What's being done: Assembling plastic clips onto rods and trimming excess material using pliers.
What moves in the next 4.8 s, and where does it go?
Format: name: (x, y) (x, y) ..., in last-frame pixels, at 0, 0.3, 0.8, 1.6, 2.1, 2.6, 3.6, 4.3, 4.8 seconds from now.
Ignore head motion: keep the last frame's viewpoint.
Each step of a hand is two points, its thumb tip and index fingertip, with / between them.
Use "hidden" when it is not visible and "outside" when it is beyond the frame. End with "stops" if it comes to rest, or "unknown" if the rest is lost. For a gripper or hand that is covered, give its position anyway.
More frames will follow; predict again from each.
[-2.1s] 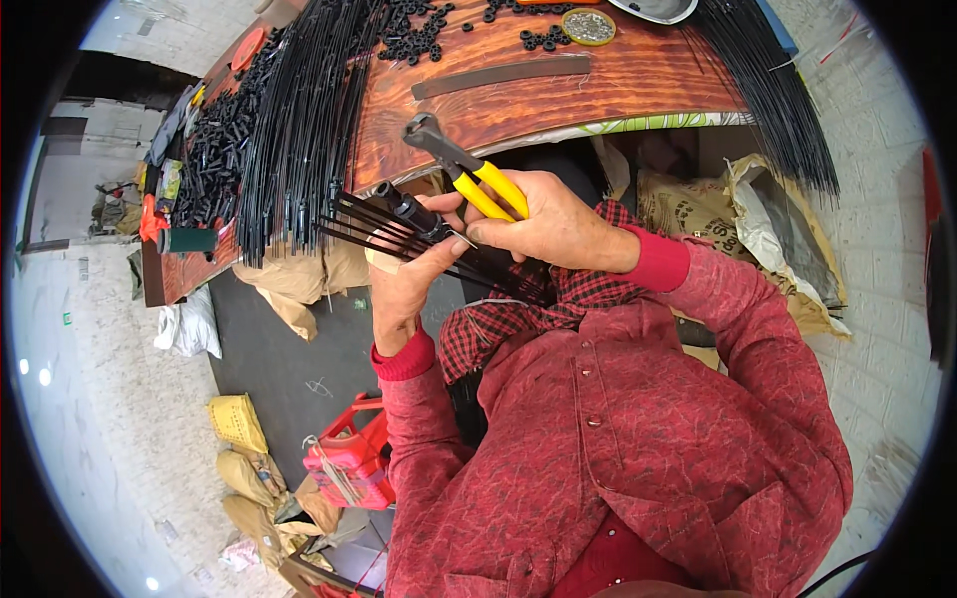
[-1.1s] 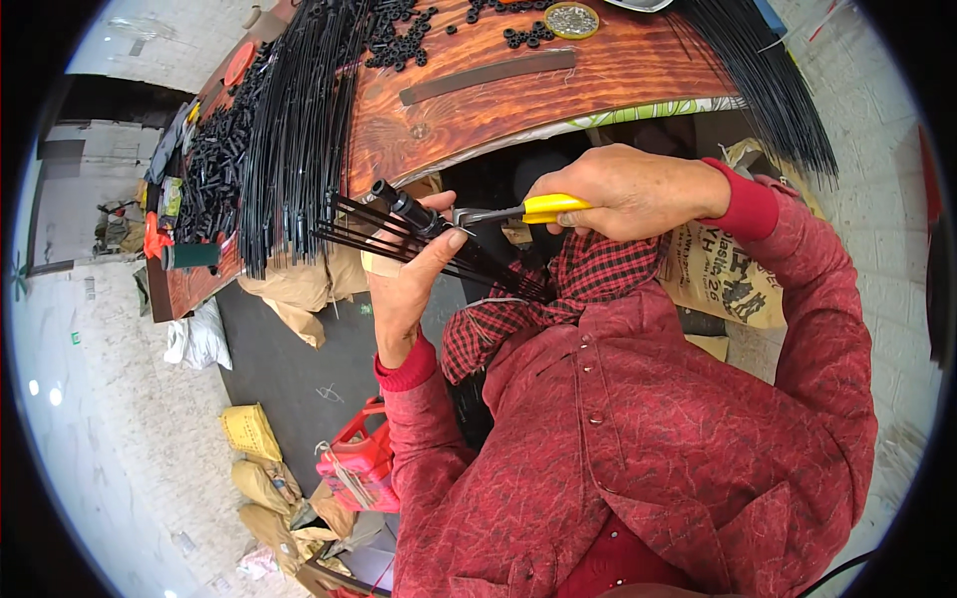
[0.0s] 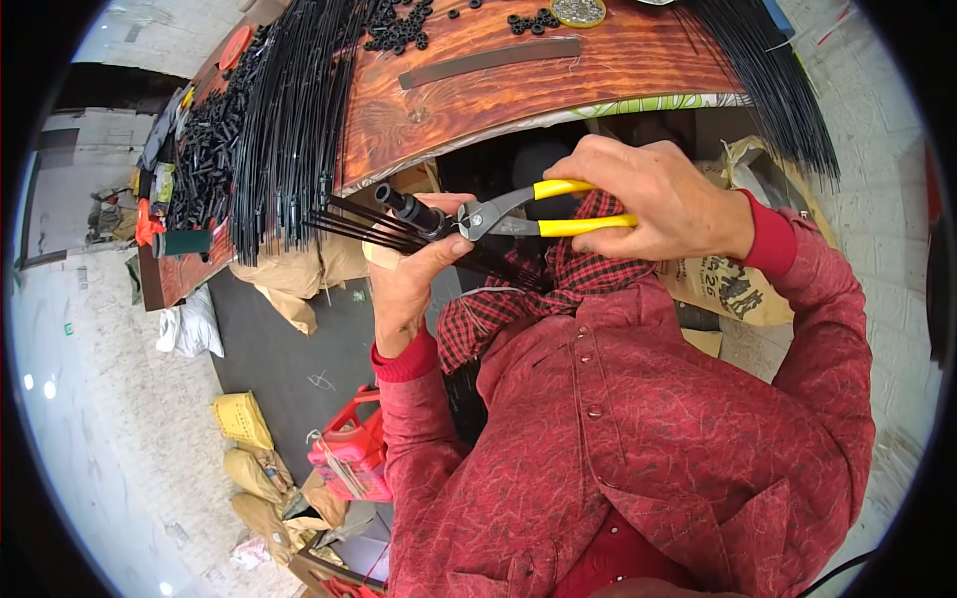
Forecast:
yellow-handled end-cutting pliers: (541, 209) (556, 238) (540, 219) (542, 218) (551, 211) (545, 197) (541, 213) (549, 187) (540, 196)
bundle of black rods with plastic hub: (425, 236) (433, 242) (431, 231) (431, 231) (438, 222) (439, 217) (431, 223) (431, 200) (438, 197)
left hand: (470, 246)/(456, 210) (471, 257)/(459, 215) (466, 250)/(448, 207) (474, 250)/(462, 207) (476, 241)/(470, 194) (474, 228)/(465, 185) (466, 237)/(456, 191) (431, 200)/(453, 166) (439, 196)/(467, 170)
right hand: (588, 235)/(560, 176) (580, 213)/(603, 285) (579, 210)/(592, 230) (583, 235)/(600, 235) (590, 245)/(567, 239) (594, 223)/(568, 221) (567, 230)/(579, 241) (567, 207)/(566, 220) (562, 204)/(555, 222)

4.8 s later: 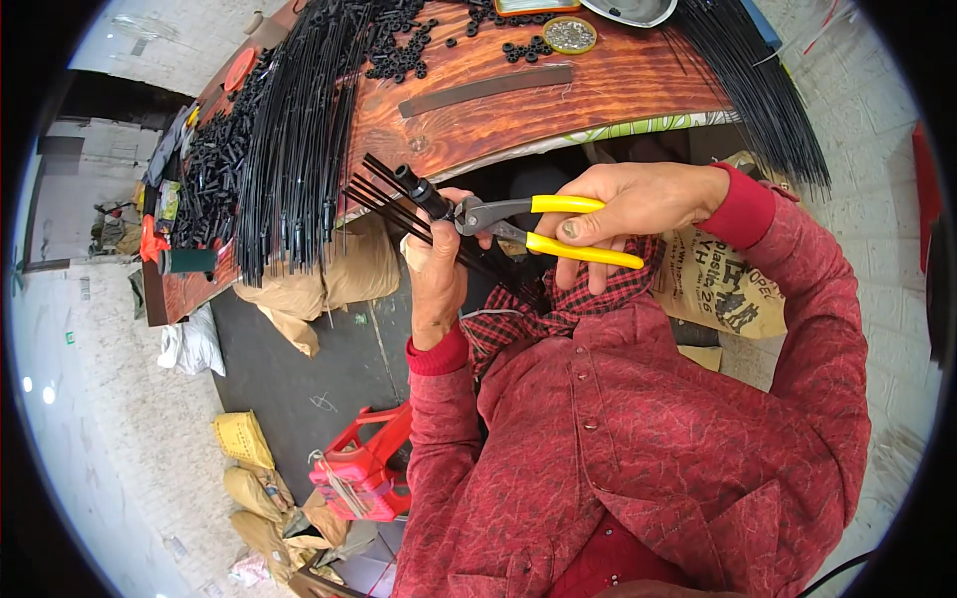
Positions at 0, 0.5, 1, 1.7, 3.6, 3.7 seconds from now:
yellow-handled end-cutting pliers: (534, 221) (524, 227) (517, 234) (500, 244) (539, 31) (539, 32)
bundle of black rods with plastic hub: (438, 223) (432, 223) (428, 224) (420, 233) (438, 192) (438, 193)
left hand: (439, 223)/(465, 197) (431, 225)/(455, 202) (424, 227)/(448, 204) (409, 237)/(437, 202) (427, 187)/(449, 167) (427, 186)/(449, 166)
right hand: (554, 229)/(549, 246) (546, 242)/(535, 259) (534, 249)/(525, 271) (507, 253)/(521, 287) (558, 41)/(562, 36) (558, 41)/(563, 36)

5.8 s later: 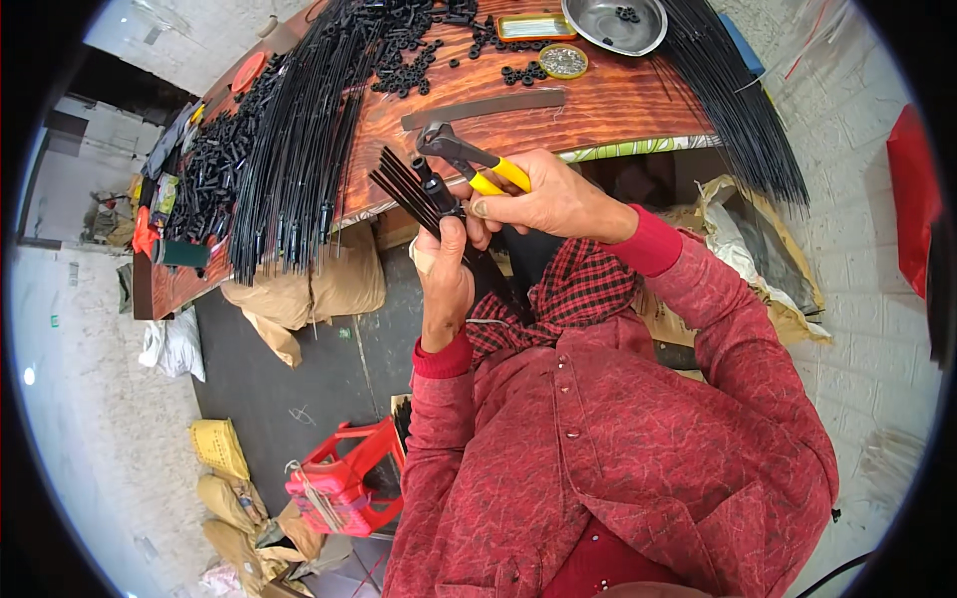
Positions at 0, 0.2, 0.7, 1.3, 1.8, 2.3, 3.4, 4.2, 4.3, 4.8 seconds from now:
yellow-handled end-cutting pliers: (481, 167) (484, 165) (485, 166) (483, 163) (485, 161) (486, 160) (486, 160) (528, 216) (527, 216) (533, 199)
right hand: (479, 207)/(470, 205) (479, 205)/(466, 200) (483, 204)/(473, 200) (483, 203)/(473, 199) (482, 201)/(473, 197) (482, 200)/(469, 195) (477, 194)/(473, 199) (538, 233)/(538, 243) (537, 233)/(537, 243) (553, 212)/(554, 203)

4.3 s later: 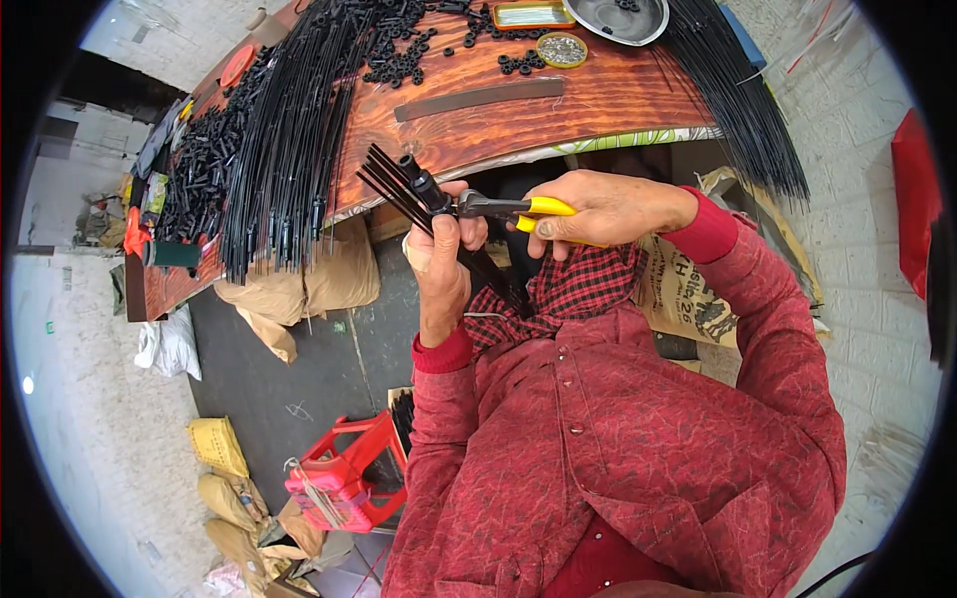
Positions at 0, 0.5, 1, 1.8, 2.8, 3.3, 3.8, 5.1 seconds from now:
yellow-handled end-cutting pliers: (528, 212) (534, 194) (541, 202) (544, 206) (538, 199) (537, 201) (524, 209) (528, 219)
left hand: (442, 218)/(463, 186) (454, 199)/(467, 178) (463, 197)/(472, 181) (460, 213)/(479, 187) (427, 228)/(455, 184) (447, 224)/(468, 198) (427, 224)/(457, 198) (423, 225)/(463, 199)
right hand: (539, 230)/(538, 240) (554, 208)/(555, 198) (549, 217)/(561, 226) (550, 224)/(555, 242) (539, 220)/(559, 221) (540, 222)/(561, 206) (523, 229)/(550, 233) (531, 229)/(542, 244)

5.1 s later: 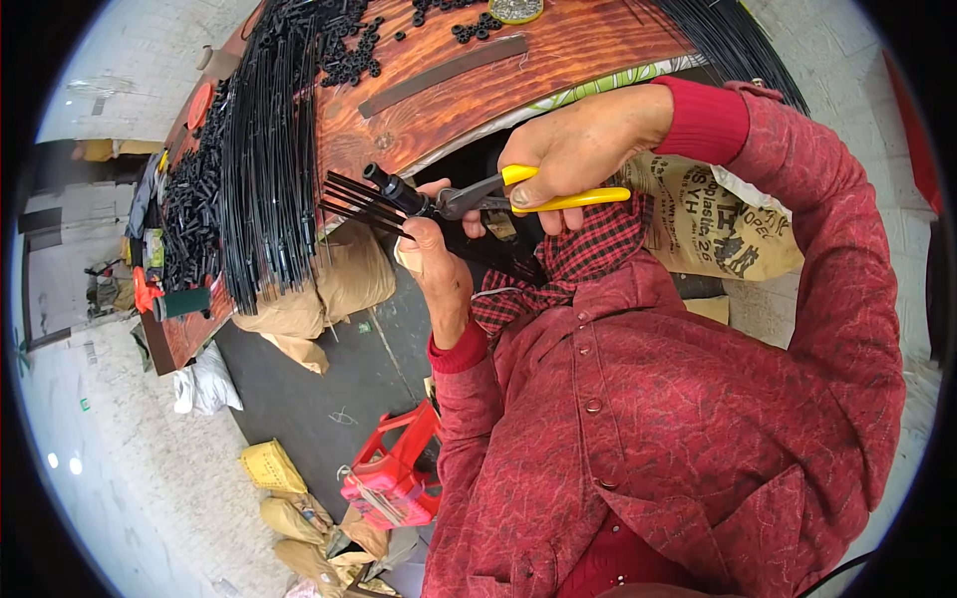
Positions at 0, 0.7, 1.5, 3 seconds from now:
yellow-handled end-cutting pliers: (513, 190) (511, 200) (521, 277) (531, 201)
bundle of black rods with plastic hub: (423, 220) (420, 224) (412, 244) (434, 228)
left hand: (403, 222)/(443, 183) (405, 232)/(437, 182) (400, 259)/(447, 210) (425, 235)/(452, 189)
right hand: (518, 201)/(534, 213) (506, 218)/(535, 231) (496, 266)/(517, 300) (525, 220)/(563, 236)

